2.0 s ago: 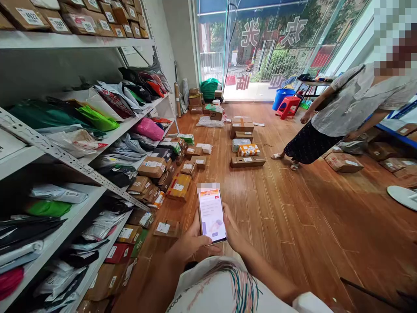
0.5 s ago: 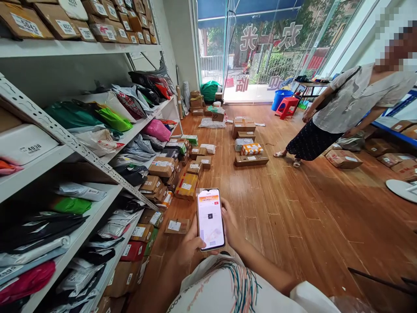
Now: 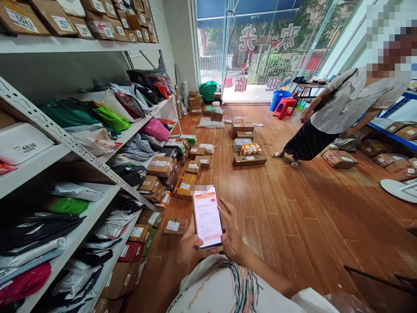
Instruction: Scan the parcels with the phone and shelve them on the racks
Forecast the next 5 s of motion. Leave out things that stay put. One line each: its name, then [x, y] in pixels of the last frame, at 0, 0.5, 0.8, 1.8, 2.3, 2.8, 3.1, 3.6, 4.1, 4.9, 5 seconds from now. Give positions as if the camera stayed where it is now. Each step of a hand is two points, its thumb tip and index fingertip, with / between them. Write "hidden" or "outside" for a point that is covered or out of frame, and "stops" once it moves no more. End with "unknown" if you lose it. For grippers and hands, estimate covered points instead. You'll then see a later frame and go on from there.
smartphone: [208, 218] [208, 217] [209, 216] [212, 212] [218, 212] [221, 214] [220, 214] [227, 220] [217, 212] [183, 215] [175, 216]
left hand: [202, 242]/[199, 207] [202, 242]/[203, 207] [202, 242]/[200, 205] [204, 233]/[201, 201] [209, 232]/[207, 200] [212, 235]/[210, 201] [211, 234]/[210, 201] [216, 239]/[218, 207] [208, 224]/[209, 202] [178, 229]/[171, 215] [168, 231]/[163, 216]
right hand: [224, 235]/[218, 208] [223, 230]/[215, 203] [222, 224]/[212, 202] [222, 207]/[214, 201] [229, 208]/[221, 200] [231, 210]/[223, 201] [231, 210]/[223, 201] [232, 202]/[231, 195] [223, 209]/[218, 200] [186, 208]/[180, 207] [177, 209]/[172, 209]

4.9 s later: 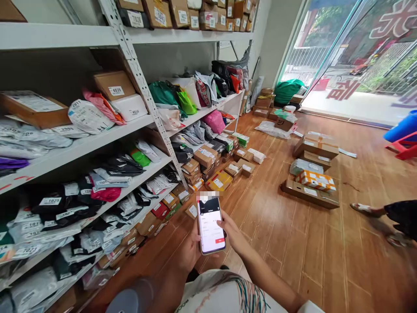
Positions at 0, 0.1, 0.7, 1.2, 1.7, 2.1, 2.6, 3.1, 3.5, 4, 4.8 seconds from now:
smartphone: [210, 223] [203, 220] [173, 203] [185, 209] [218, 223] [241, 241] [256, 252] [257, 254] [258, 252] stops
left hand: [201, 235]/[200, 213] [192, 231]/[193, 210] [163, 215]/[176, 196] [173, 221]/[188, 197] [205, 244]/[214, 208] [226, 263]/[233, 220] [241, 275]/[245, 225] [245, 281]/[247, 227] [245, 278]/[249, 228] [245, 277]/[247, 226] [251, 267]/[246, 225]
right hand: [217, 221]/[211, 215] [208, 217]/[203, 212] [178, 184]/[181, 181] [194, 189]/[195, 188] [221, 242]/[222, 216] [238, 271]/[247, 234] [266, 274]/[260, 244] [268, 278]/[262, 243] [263, 287]/[263, 245] [264, 282]/[262, 243] [265, 267]/[262, 243]

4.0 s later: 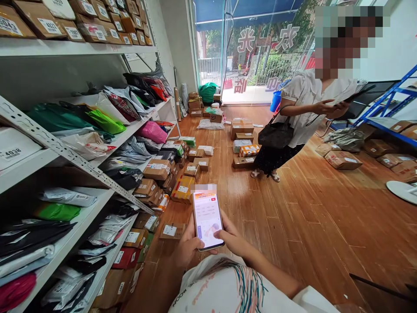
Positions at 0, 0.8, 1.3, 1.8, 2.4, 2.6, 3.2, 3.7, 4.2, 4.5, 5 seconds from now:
smartphone: [208, 219] [208, 217] [211, 218] [209, 214] [210, 213] [211, 210] [213, 208] [213, 207] [216, 208] stops
left hand: [203, 245]/[198, 207] [207, 234]/[199, 206] [205, 245]/[202, 208] [203, 240]/[200, 205] [204, 235]/[199, 202] [205, 232]/[200, 201] [209, 229]/[203, 200] [208, 229]/[207, 200] [211, 231]/[207, 201] stops
right hand: [217, 236]/[209, 210] [213, 225]/[209, 210] [223, 208]/[218, 196] [226, 229]/[218, 204] [228, 223]/[224, 193] [230, 214]/[222, 194] [216, 203]/[213, 200] [219, 202]/[215, 199] [220, 195]/[217, 192] [219, 191]/[216, 191] [219, 189]/[219, 187]

